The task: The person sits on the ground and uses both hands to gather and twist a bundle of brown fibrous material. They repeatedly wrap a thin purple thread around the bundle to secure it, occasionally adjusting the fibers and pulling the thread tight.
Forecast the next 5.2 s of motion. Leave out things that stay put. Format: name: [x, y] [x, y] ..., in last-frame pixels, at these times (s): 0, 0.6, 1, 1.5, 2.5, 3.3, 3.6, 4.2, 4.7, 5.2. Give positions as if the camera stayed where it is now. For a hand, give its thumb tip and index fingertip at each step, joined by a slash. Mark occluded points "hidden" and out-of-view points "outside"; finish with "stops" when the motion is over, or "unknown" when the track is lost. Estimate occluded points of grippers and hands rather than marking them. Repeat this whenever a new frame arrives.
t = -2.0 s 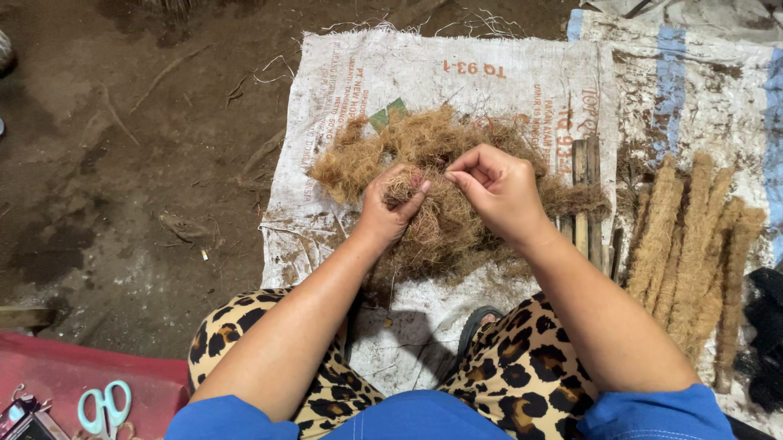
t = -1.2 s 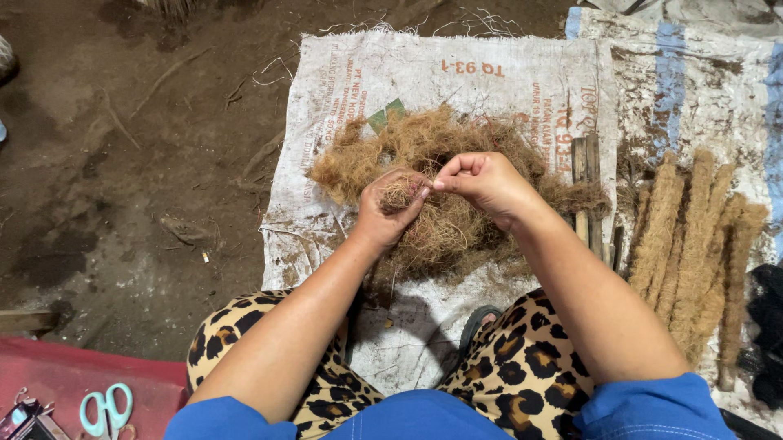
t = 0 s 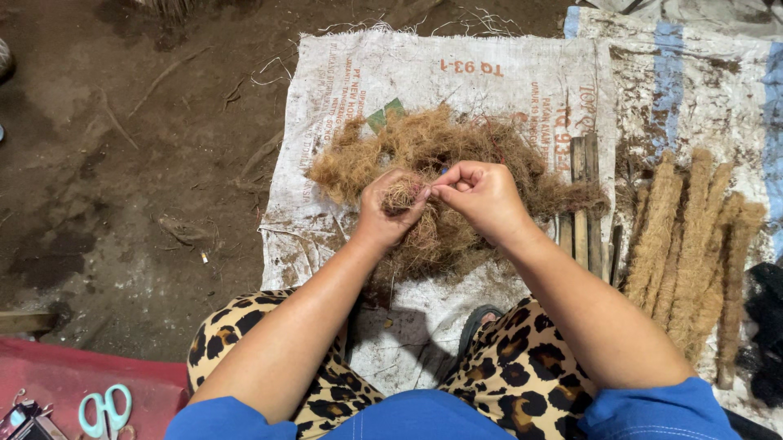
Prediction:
brown fiber bundle: [411, 210] [411, 209] [411, 209] [409, 208] [409, 195] [419, 194] [421, 193] [423, 193] [422, 203] [421, 209]
left hand: [426, 197]/[420, 183] [424, 203]/[410, 174] [427, 201]/[420, 181] [425, 200]/[414, 174] [426, 201]/[408, 161] [433, 208]/[423, 153] [414, 188]/[422, 156] [423, 179]/[407, 174] [419, 185]/[421, 179] [428, 197]/[422, 185]
right hand: [436, 190]/[437, 190] [441, 192]/[445, 196] [434, 190]/[435, 189] [445, 204]/[439, 201] [419, 209]/[417, 207] [431, 202]/[429, 198] [433, 202]/[433, 197] [434, 196]/[437, 189] stops

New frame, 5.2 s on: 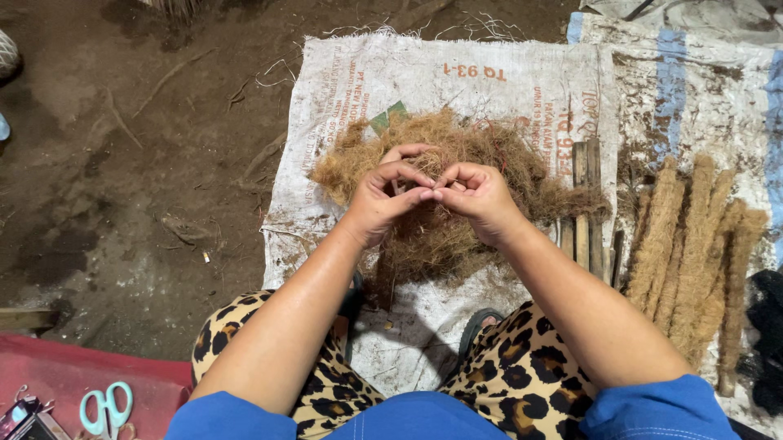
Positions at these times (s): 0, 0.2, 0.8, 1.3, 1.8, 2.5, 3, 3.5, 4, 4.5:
brown fiber bundle: [425, 210] [425, 208] [424, 198] [425, 199] [426, 200] [426, 209] [380, 257] [359, 307] [362, 311] [354, 334]
left hand: [431, 198]/[426, 186] [426, 190]/[421, 187] [414, 186]/[403, 184] [413, 185]/[405, 182] [417, 180]/[404, 134] [423, 188]/[416, 157] [373, 236]/[372, 212] [332, 285]/[328, 255] [337, 286]/[332, 255] [337, 354]/[296, 311]
right hand: [439, 192]/[441, 188] [436, 192]/[438, 187] [439, 196]/[445, 191] [441, 193]/[451, 188] [443, 183]/[449, 183] [435, 182]/[441, 180] [379, 237]/[383, 232] [336, 282]/[339, 282] [336, 285]/[332, 286] [376, 304]/[376, 296]

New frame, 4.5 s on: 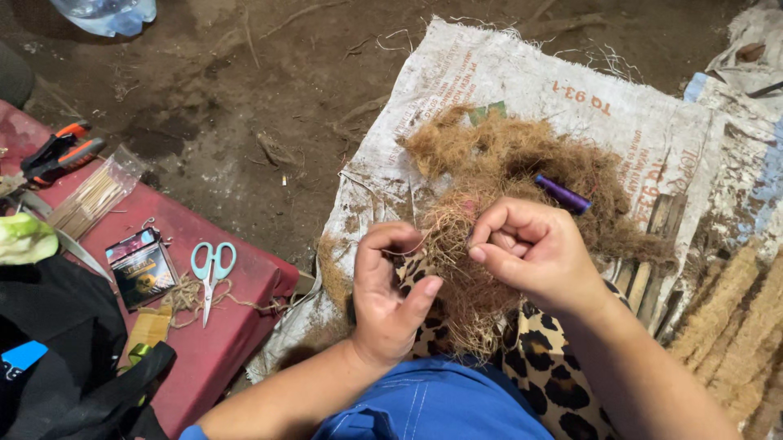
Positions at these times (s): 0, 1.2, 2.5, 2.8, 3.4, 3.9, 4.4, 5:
brown fiber bundle: [460, 269] [454, 256] [466, 256] [467, 255] [469, 255] [470, 247] [481, 246] [464, 237]
left hand: [441, 280]/[413, 234] [437, 238]/[432, 202] [436, 259]/[432, 221] [439, 251]/[440, 215] [447, 242]/[450, 200] [450, 232]/[448, 195] stops
right hand: [477, 255]/[480, 248] [455, 236]/[460, 232] [504, 193]/[502, 195] [507, 239]/[502, 237] [514, 252]/[512, 249] [487, 254]/[508, 249] [490, 311]/[495, 294] [464, 260]/[450, 253]

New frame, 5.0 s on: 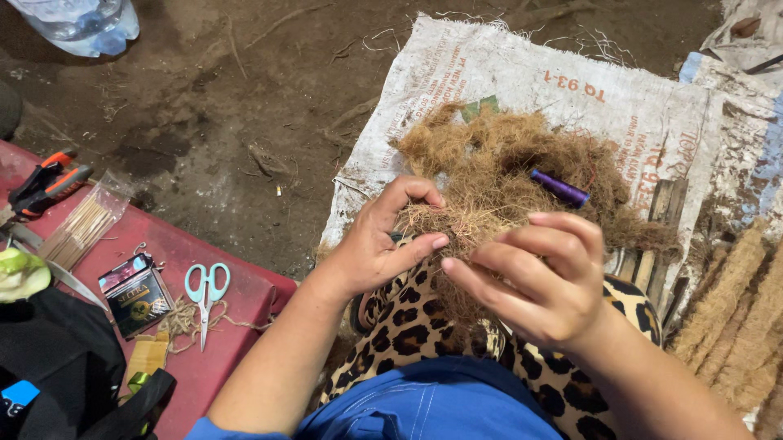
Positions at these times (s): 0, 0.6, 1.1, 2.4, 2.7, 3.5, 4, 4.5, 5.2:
brown fiber bundle: [456, 247] [456, 244] [453, 241] [461, 249] [459, 257] [461, 267] stops
left hand: [443, 242]/[436, 202] [443, 243]/[437, 203] [443, 243]/[438, 202] [443, 247]/[440, 207] [442, 249]/[439, 209] [441, 261]/[438, 219] [439, 265]/[437, 221] stops
right hand: [456, 274]/[441, 268] [459, 268]/[458, 261] [462, 262]/[449, 253] [467, 252]/[452, 265] [478, 269]/[486, 262] [494, 252]/[493, 252] [492, 258]/[490, 260] [492, 256]/[489, 254] [500, 269]/[504, 262]

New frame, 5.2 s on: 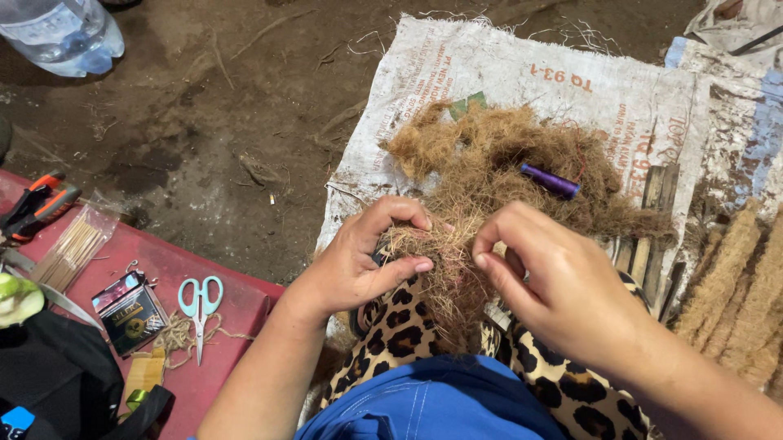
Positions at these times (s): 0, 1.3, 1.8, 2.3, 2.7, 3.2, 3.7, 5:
left hand: [425, 267]/[419, 224] [421, 269]/[417, 227] [418, 275]/[413, 235] [424, 279]/[419, 243] [423, 280]/[418, 243] [424, 275]/[417, 242] [421, 271]/[416, 237] [421, 271]/[415, 235]
right hand: [485, 264]/[489, 256] [471, 287]/[487, 262] [502, 222]/[495, 216] [500, 214]/[489, 208] [481, 254]/[481, 257] [503, 222]/[499, 232] [499, 250]/[496, 250] [476, 252]/[480, 251]

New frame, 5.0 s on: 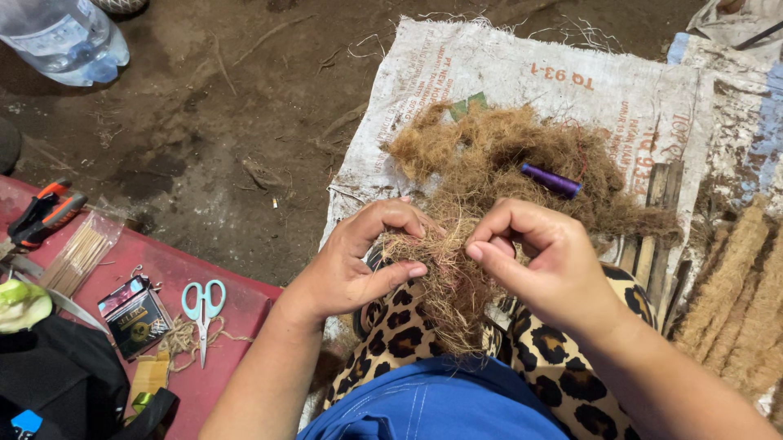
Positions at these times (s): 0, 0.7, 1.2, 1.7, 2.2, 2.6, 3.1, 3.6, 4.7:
left hand: [419, 273]/[412, 237] [417, 278]/[447, 250] [431, 241]/[423, 248] [437, 249]/[436, 235] [438, 253]/[438, 237] [440, 259]/[438, 245] [439, 250]/[435, 242] [439, 246]/[436, 240] [440, 242]/[435, 237]
right hand: [473, 253]/[477, 252] [471, 248]/[482, 252] [468, 249]/[480, 254] [463, 242]/[475, 246] [449, 231]/[452, 237] [451, 232]/[448, 236] [461, 227]/[449, 234] [458, 248]/[452, 245] [450, 247]/[449, 248]

